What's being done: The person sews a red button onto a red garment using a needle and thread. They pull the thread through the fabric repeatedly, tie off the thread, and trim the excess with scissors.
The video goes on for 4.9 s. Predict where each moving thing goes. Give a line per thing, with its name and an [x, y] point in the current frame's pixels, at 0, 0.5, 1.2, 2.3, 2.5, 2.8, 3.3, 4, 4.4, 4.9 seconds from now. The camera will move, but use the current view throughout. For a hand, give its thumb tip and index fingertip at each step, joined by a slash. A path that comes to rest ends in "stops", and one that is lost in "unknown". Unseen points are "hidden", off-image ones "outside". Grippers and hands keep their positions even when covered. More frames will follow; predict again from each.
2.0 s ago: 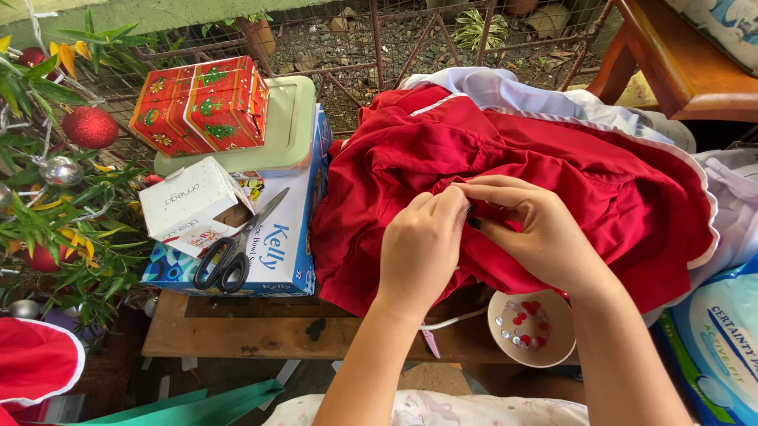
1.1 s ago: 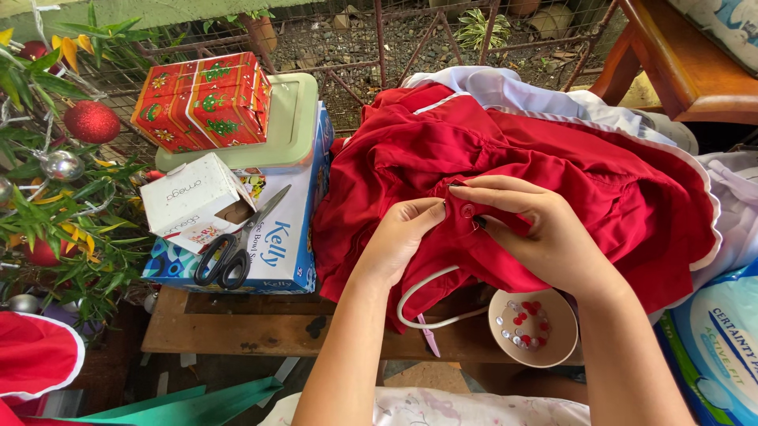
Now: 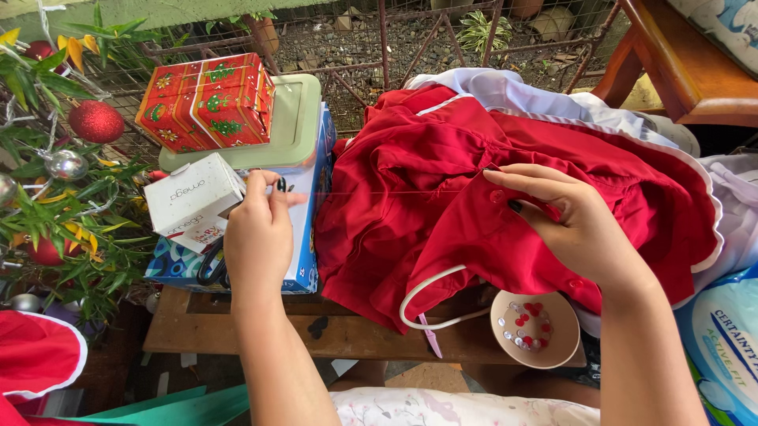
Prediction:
sewing needle with thread: [280, 181] [230, 186] [232, 189] [459, 199] [458, 199] [459, 197] [457, 197] stops
small red button: [496, 196] [500, 199] [511, 194] [474, 214] [475, 213] [476, 210] [473, 212] stops
left hand: [276, 184]/[275, 182] [228, 188]/[235, 194] [235, 191]/[238, 186] [457, 210]/[472, 204] [461, 205]/[478, 194] [459, 206]/[449, 176] [453, 205]/[440, 170] [450, 207]/[435, 172] [452, 211]/[437, 176] [453, 208]/[442, 175]
right hand: [518, 218]/[488, 175] [521, 221]/[492, 176] [532, 215]/[509, 169] [489, 232]/[466, 191] [487, 231]/[467, 191] [491, 227]/[469, 187] [492, 218]/[468, 191] [493, 223]/[469, 192] [494, 220]/[470, 194] [487, 231]/[469, 195]

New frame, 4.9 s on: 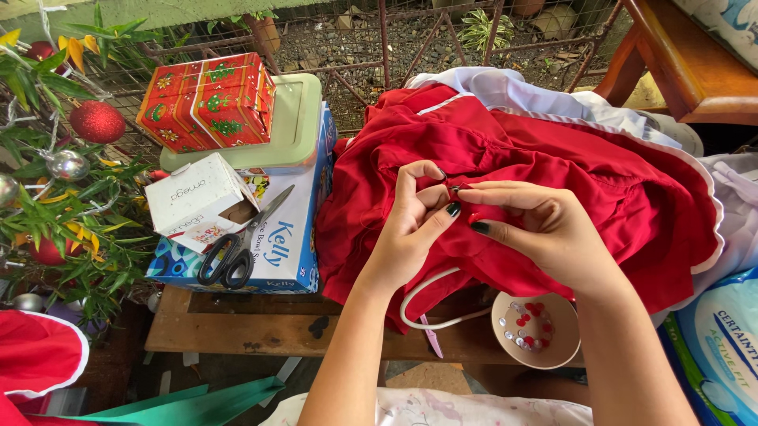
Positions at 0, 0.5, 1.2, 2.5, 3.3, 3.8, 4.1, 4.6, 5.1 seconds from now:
sewing needle with thread: [454, 202] [453, 203] [469, 211] [180, 182] [223, 175] [488, 201] [481, 204] stops
small red button: [473, 218] [472, 218] hidden [519, 192] [517, 183] [499, 191] [491, 194] [486, 202] hidden
left hand: [453, 209]/[441, 176] [450, 209]/[442, 175] [458, 220]/[465, 206] [187, 187]/[203, 174] [237, 167]/[210, 144] [473, 210]/[474, 203] [471, 212]/[472, 205] [471, 215]/[469, 212] [473, 211]/[476, 204]
right hand: [486, 232]/[469, 196] [481, 233]/[465, 194] [479, 219]/[473, 165] [532, 207]/[515, 173] [519, 202]/[508, 158] [508, 212]/[492, 165] [499, 215]/[485, 169] [493, 220]/[476, 174] [492, 219]/[475, 171]

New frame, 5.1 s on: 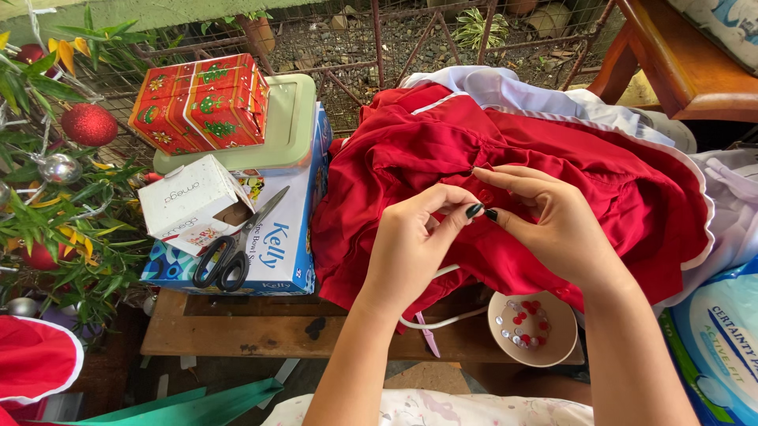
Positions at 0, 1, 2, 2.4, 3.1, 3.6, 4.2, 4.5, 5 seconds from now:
sewing needle with thread: [483, 207] [448, 201] [266, 167] [248, 175] [389, 177] [442, 195] [446, 192] [402, 183] [414, 179]
small red button: hidden hidden [501, 199] [498, 201] [494, 207] [481, 215] [482, 208] [478, 209] [491, 203]
left hand: [472, 210]/[475, 202] [445, 208]/[456, 201] [267, 182]/[268, 181] [247, 182]/[254, 180] [387, 177]/[389, 171] [433, 201]/[438, 215] [439, 196]/[410, 217] [403, 187]/[385, 202] [402, 177]/[404, 181]
right hand: [491, 217]/[475, 170] [481, 238]/[449, 196] [520, 225]/[487, 177] [518, 225]/[486, 178] [517, 234]/[488, 184] [504, 239]/[468, 194] [502, 236]/[473, 186] [501, 237]/[469, 186] [508, 229]/[483, 179]

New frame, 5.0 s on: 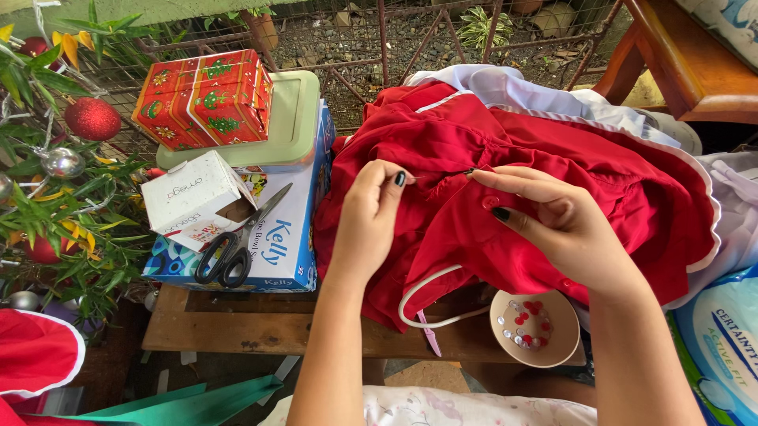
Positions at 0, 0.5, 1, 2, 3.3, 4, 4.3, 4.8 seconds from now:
sewing needle with thread: [413, 179] [458, 190] [459, 189] [459, 194] stops
left hand: [401, 176]/[403, 180] [454, 198]/[464, 193] [453, 198]/[464, 197] [456, 204]/[469, 196] stops

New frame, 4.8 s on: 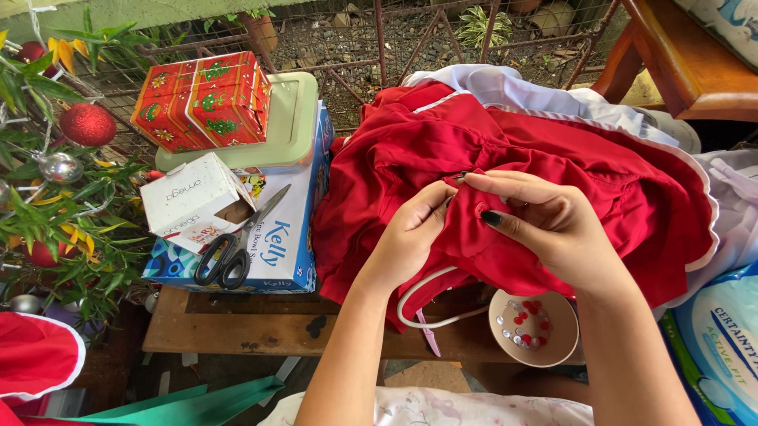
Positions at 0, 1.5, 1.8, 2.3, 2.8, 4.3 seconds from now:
sewing needle with thread: [455, 196] [477, 202] [476, 199] [476, 201] [293, 149] [132, 205]
left hand: [454, 205]/[471, 201] [423, 178]/[434, 168] [465, 209]/[470, 191] [467, 208]/[469, 200] [294, 161]/[307, 147] [144, 211]/[167, 200]
right hand: [494, 227]/[472, 182] [497, 231]/[474, 178] [500, 228]/[477, 171] [491, 227]/[469, 172] [500, 219]/[475, 178] [553, 180]/[555, 190]

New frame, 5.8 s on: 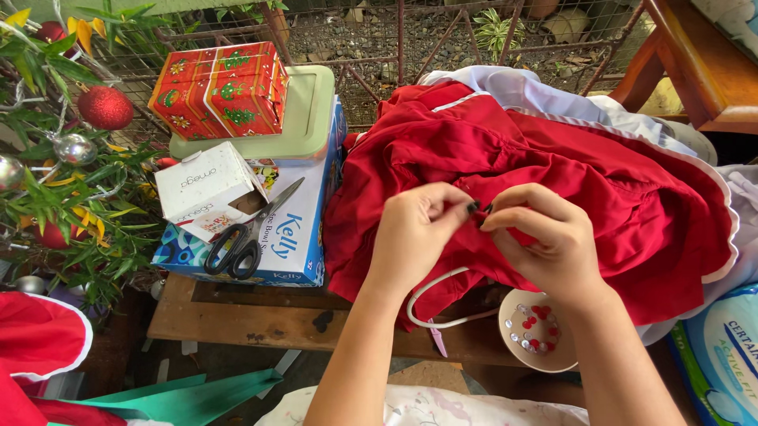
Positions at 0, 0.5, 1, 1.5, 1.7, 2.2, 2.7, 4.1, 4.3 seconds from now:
sewing needle with thread: [470, 204] [452, 203] [455, 201] [457, 197] [456, 190] [479, 203] [466, 202] [490, 208] [491, 208]
small red button: hidden [473, 210] [475, 207] [476, 205] [477, 207] [485, 201] [485, 201] hidden hidden
left hand: [468, 202]/[468, 198] [461, 208]/[461, 198] [461, 204]/[458, 193] [463, 204]/[456, 197] [450, 196]/[449, 185] [464, 201]/[457, 195] [455, 204]/[447, 193] [477, 215]/[485, 202] [476, 207]/[469, 192]
right hand: [495, 230]/[490, 224] [495, 208]/[491, 195] [491, 214]/[484, 204] [497, 209]/[487, 191] [498, 206]/[488, 195] [506, 201]/[496, 190] [509, 201]/[500, 189] [509, 202]/[501, 191] [502, 209]/[491, 198]

